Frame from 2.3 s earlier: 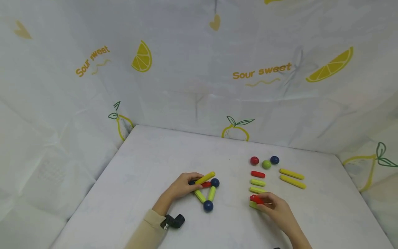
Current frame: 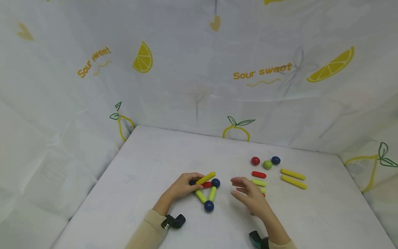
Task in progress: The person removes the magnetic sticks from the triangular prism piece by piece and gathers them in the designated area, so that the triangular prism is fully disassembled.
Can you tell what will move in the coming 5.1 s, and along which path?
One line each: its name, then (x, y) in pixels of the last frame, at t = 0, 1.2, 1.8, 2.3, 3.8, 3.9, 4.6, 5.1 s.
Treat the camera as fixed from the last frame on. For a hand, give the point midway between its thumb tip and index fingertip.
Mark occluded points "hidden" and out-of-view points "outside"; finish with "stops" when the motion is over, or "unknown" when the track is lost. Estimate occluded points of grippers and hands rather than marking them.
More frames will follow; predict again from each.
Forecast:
long yellow magnetic stick: (206, 178) (214, 170) (252, 170) (290, 180) (294, 187) stops
blue magnetic ball: (209, 206) (209, 206) (210, 201) (209, 200) (210, 200) (211, 200) (214, 197) (218, 195)
short lime green magnetic stick: (201, 196) (201, 196) (201, 192) (200, 191) (201, 192) (201, 192) (204, 190) (207, 190)
short lime green magnetic stick: (213, 194) (213, 194) (212, 189) (212, 188) (212, 188) (212, 187) (214, 185) (215, 183)
blue magnetic ball: (216, 183) (216, 183) (214, 178) (213, 177) (213, 177) (213, 177) (213, 174) (213, 172)
right hand: (237, 186) (224, 169) (264, 169) (302, 179) (317, 185) (317, 183) (254, 178) (221, 192)

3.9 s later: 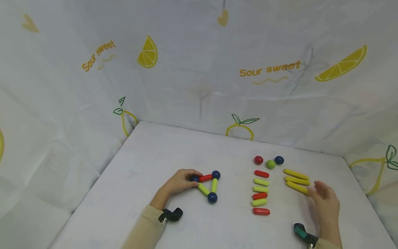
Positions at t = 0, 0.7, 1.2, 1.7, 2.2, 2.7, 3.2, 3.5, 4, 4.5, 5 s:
blue magnetic ball: (213, 198) (216, 195) (221, 193) (224, 192) (224, 193) (228, 190) (239, 189) (234, 189) (226, 190) (225, 187) (228, 185)
short lime green magnetic stick: (203, 190) (206, 188) (209, 188) (212, 189) (212, 189) (216, 189) (227, 185) (221, 187) (214, 189) stops
blue magnetic ball: (195, 179) (196, 179) (198, 181) (200, 183) stops
left hand: (206, 181) (207, 181) (210, 182) (213, 184) (213, 184) (216, 186) (213, 184) (214, 185) stops
right hand: (321, 184) (258, 178) (224, 191) (226, 191) (225, 192) (229, 189) (238, 189) (234, 190) (227, 191) (229, 186) (233, 183)

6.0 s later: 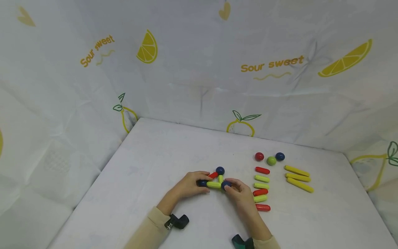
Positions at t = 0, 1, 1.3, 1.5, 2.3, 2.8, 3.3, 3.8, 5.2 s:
blue magnetic ball: (226, 185) (259, 163) (252, 153) (248, 152) (245, 153) stops
short lime green magnetic stick: (214, 185) (213, 184) (213, 184) (213, 184) (213, 183) (213, 184) (212, 183) (213, 182) (243, 198)
blue magnetic ball: (220, 171) (217, 168) (217, 168) (217, 169) (217, 168) (217, 169) (217, 168) (216, 168) (215, 165)
right hand: (229, 184) (262, 159) (256, 152) (252, 151) (248, 152) (250, 148) (228, 173) (220, 183) (250, 197)

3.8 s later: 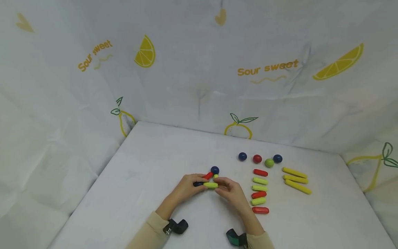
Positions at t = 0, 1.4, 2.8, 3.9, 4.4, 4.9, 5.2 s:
short lime green magnetic stick: (211, 185) (241, 199) (261, 210) stops
right hand: (219, 185) (248, 199) (270, 211) (259, 195) (229, 180) (220, 177) (221, 177)

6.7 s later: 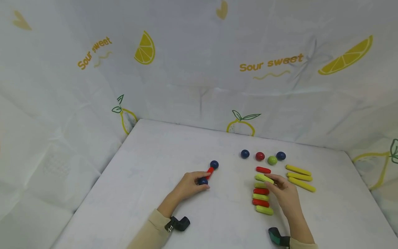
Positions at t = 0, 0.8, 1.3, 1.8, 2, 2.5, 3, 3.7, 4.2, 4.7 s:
short lime green magnetic stick: (264, 178) (270, 215) (268, 217) (267, 214) stops
blue magnetic ball: (214, 165) (214, 165) (214, 165) (215, 165) (215, 165) (218, 169) (223, 175) stops
short red magnetic stick: (210, 172) (210, 172) (210, 172) (210, 173) (210, 173) (212, 175) (214, 180) stops
right hand: (269, 178) (274, 214) (272, 219) (274, 215) (276, 214) (278, 201) (242, 183) (227, 175) stops

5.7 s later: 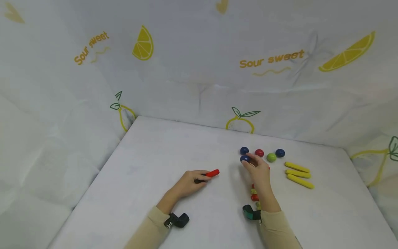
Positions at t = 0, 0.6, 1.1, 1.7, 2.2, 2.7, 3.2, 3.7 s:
short red magnetic stick: (212, 174) (212, 175) (212, 175) (213, 175) (213, 176) (213, 174) (243, 168) (268, 207)
right hand: (250, 158) (255, 155) (255, 155) (239, 159) (220, 175) (221, 174) (251, 169) (275, 206)

